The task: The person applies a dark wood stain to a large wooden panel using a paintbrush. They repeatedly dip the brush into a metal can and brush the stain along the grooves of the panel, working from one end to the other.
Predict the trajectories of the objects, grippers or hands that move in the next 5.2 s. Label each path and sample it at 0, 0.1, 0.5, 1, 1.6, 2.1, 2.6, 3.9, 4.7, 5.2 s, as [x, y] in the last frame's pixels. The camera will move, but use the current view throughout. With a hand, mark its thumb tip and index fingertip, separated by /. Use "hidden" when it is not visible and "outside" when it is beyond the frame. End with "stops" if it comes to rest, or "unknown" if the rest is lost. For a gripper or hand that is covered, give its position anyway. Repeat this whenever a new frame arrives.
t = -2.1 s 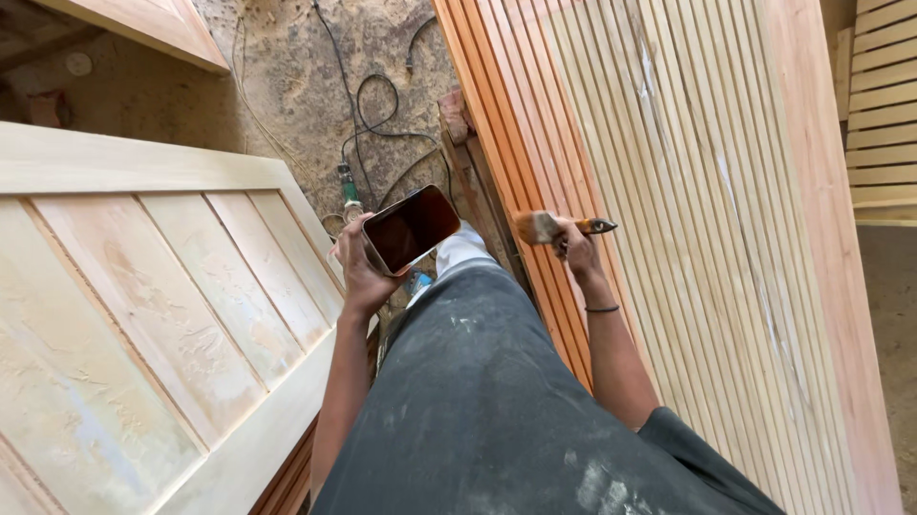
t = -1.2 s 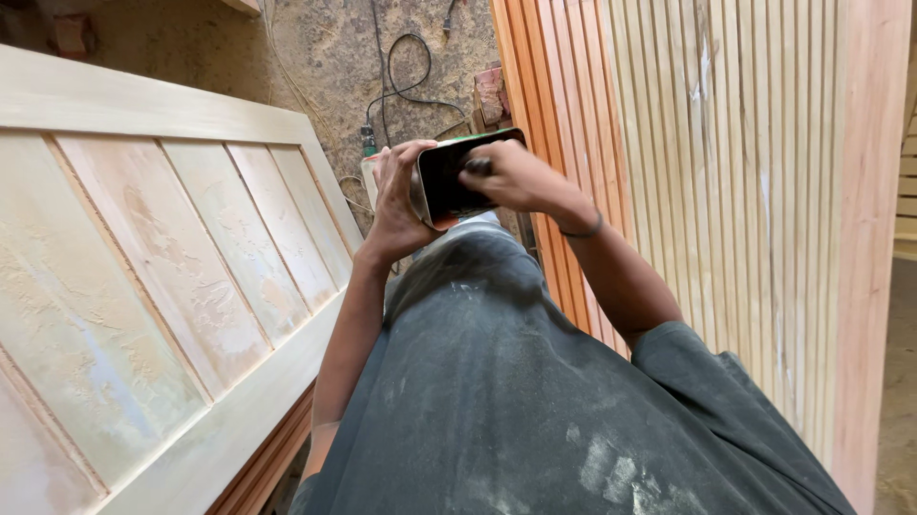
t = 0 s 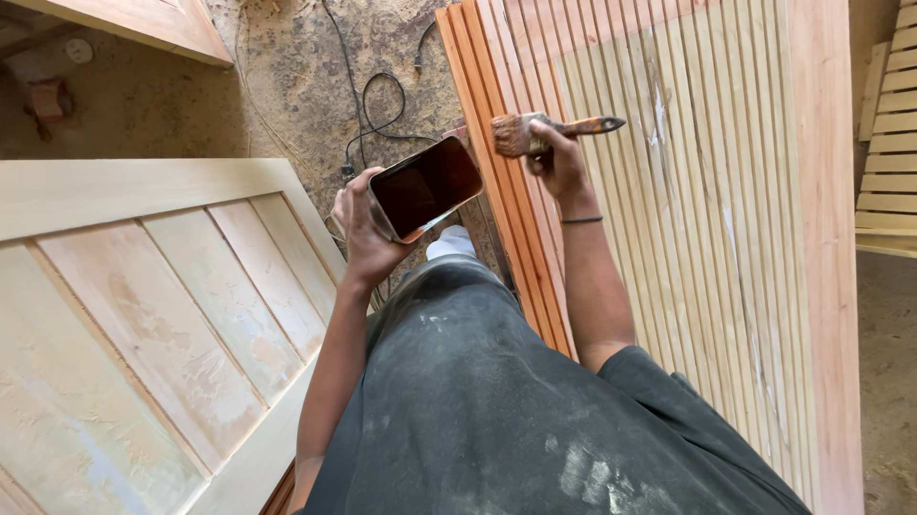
rectangular metal stain can: [424, 190] [418, 192] [388, 215] [387, 237] [435, 324] [442, 352] [441, 367] [454, 460] outside outside
wooden-handled paintbrush: [552, 132] [562, 119] [509, 39] [506, 31] [583, 339] [549, 187] [544, 215] hidden outside [618, 362]
left hand: [430, 230]/[379, 168] [426, 234]/[374, 173] [402, 251]/[340, 208] [401, 269]/[344, 233] [437, 351]/[395, 308] [441, 382]/[404, 347] [445, 393]/[397, 360] [476, 496]/[412, 487] outside outside
right hand: [534, 125]/[530, 129] [537, 119]/[535, 123] [502, 48]/[503, 49] [489, 29]/[505, 37] [570, 330]/[572, 326] [545, 195]/[543, 202] [539, 212]/[536, 212] [576, 254]/[577, 255] outside [616, 372]/[617, 379]

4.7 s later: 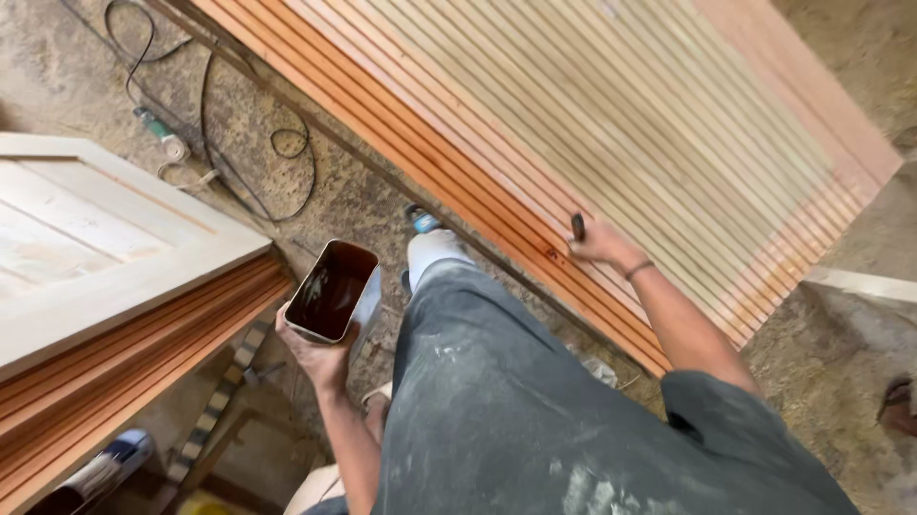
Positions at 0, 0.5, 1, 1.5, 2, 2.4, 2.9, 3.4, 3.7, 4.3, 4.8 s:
rectangular metal stain can: [337, 292] [355, 319] [405, 331] [471, 334] [480, 345] [497, 340] [507, 342] [510, 335] [510, 328] [521, 340] [512, 364]
wooden-handled paintbrush: [576, 233] [406, 107] [580, 264] [643, 264] [519, 203] [673, 346] [598, 302] [660, 318] [722, 331] [557, 238] [549, 339]
left hand: [358, 322]/[291, 301] [383, 343]/[314, 335] [421, 363]/[358, 340] [481, 368]/[437, 341] [500, 376]/[444, 354] [513, 375]/[462, 343] [519, 375]/[473, 342] [527, 369]/[473, 340] [527, 361]/[474, 333] [535, 371]/[487, 345] [526, 382]/[489, 355]
right hand: [566, 234]/[573, 222] [413, 120]/[418, 126] [581, 269]/[572, 261] [635, 283]/[644, 277] [516, 216]/[524, 216] [665, 343]/[658, 339] [603, 309]/[605, 309] [648, 320]/[649, 325] [713, 336]/[716, 339] [549, 243]/[552, 246] [544, 353]/[533, 348]

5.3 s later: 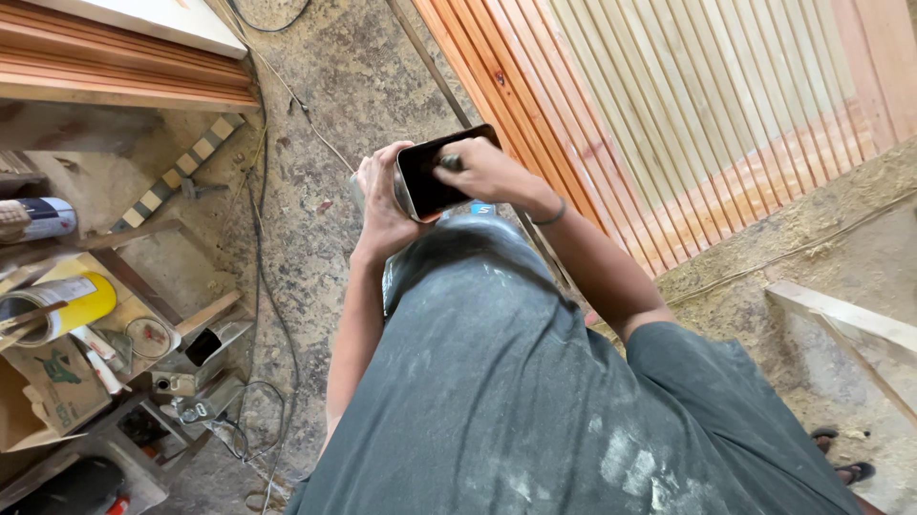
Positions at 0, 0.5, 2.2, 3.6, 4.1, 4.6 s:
rectangular metal stain can: [433, 176] [438, 163] [434, 149] [400, 35] [389, 19] [403, 1]
wooden-handled paintbrush: [449, 163] [497, 137] hidden outside outside [675, 62]
left hand: [439, 209]/[408, 143] [441, 204]/[407, 136] [455, 184]/[397, 146] [434, 70]/[357, 40] [421, 49]/[344, 23] [424, 44]/outside
right hand: [440, 171]/[440, 164] [495, 132]/[502, 141] unknown

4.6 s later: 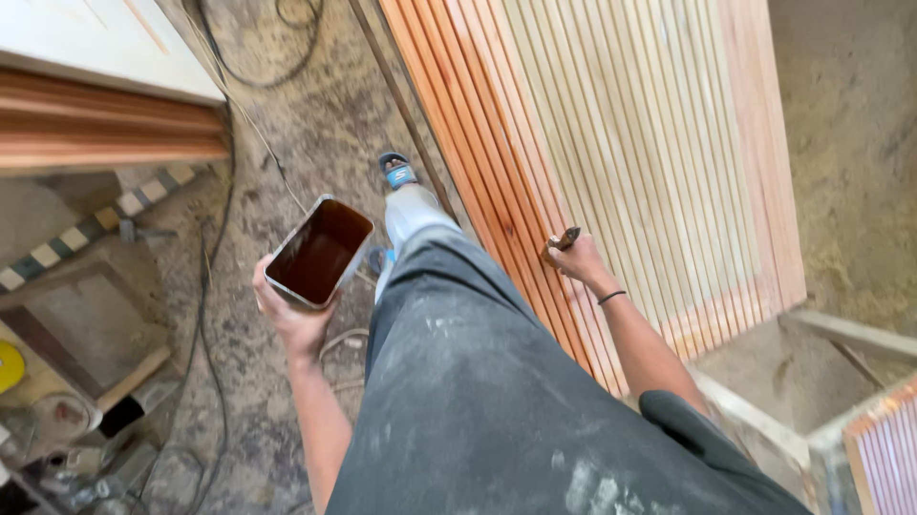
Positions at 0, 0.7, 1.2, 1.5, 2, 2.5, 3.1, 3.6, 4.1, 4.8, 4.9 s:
rectangular metal stain can: [319, 253] [211, 208] [193, 141] [179, 120] [115, 52] outside outside outside outside outside outside
wooden-handled paintbrush: [562, 243] outside [450, 90] [496, 174] outside outside [427, 32] outside outside outside outside
left hand: [342, 283]/[270, 255] [256, 233]/[158, 225] [230, 181]/[130, 145] [217, 160]/[115, 119] [163, 96]/[39, 53] [108, 4]/outside outside outside outside outside outside
right hand: [548, 243]/[557, 250] outside [446, 92]/[434, 75] [481, 172]/[488, 183] outside outside [412, 9]/[427, 18] outside outside outside outside

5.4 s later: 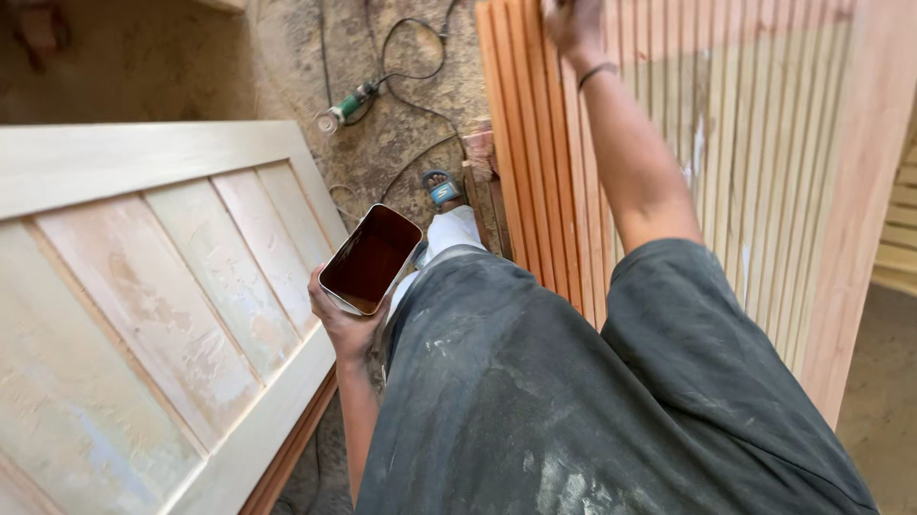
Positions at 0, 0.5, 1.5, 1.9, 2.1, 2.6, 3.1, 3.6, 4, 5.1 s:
rectangular metal stain can: [371, 259] [417, 248] [464, 327] [482, 307] [490, 292] [498, 260] [427, 191] [384, 216] [418, 239] [354, 285]
wooden-handled paintbrush: [553, 4] [604, 328] [480, 292] [564, 301] [559, 281] [596, 239] [622, 40] outside [612, 237] [603, 123]
left hand: [392, 287]/[321, 263] [409, 282]/[382, 233] [466, 357]/[453, 307] [486, 336]/[467, 280] [490, 325]/[475, 267] [485, 298]/[481, 232] [422, 232]/[385, 173] [394, 254]/[336, 205] [409, 278]/[378, 225] [377, 316]/[305, 295]
right hand: outside/[559, 10] [591, 327]/[597, 331] [469, 304]/[464, 291] [567, 294]/[556, 297] [557, 280]/[554, 286] [595, 227]/[584, 237] [605, 38]/[606, 47] outside [598, 235]/[602, 232] [566, 24]/[574, 25]

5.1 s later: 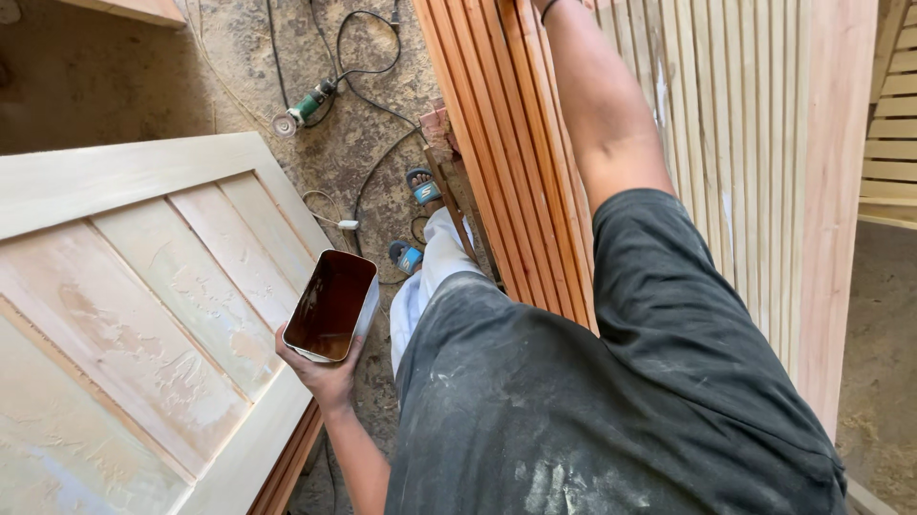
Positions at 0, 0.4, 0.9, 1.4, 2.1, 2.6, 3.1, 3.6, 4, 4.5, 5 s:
rectangular metal stain can: [332, 306] [345, 296] [382, 326] [415, 410] [466, 457] [512, 494] outside outside outside outside outside
wooden-handled paintbrush: [560, 103] [548, 55] [625, 383] [627, 319] [636, 344] [689, 499] [650, 334] [698, 470] outside [685, 421] [693, 442]
left hand: [360, 334]/[283, 323] [368, 327]/[297, 303] [385, 357]/[342, 320] [426, 439]/[372, 408] [472, 486]/[426, 459] outside/[481, 498] outside outside outside outside outside
right hand: [508, 8]/[517, 8] [531, 62]/[536, 58] [618, 375]/[616, 367] [613, 323]/[623, 326] [628, 343]/[632, 347] [684, 504]/[686, 503] [645, 342]/[647, 343] [694, 455]/[699, 459] outside [681, 424]/[683, 420] [696, 444]/[690, 443]

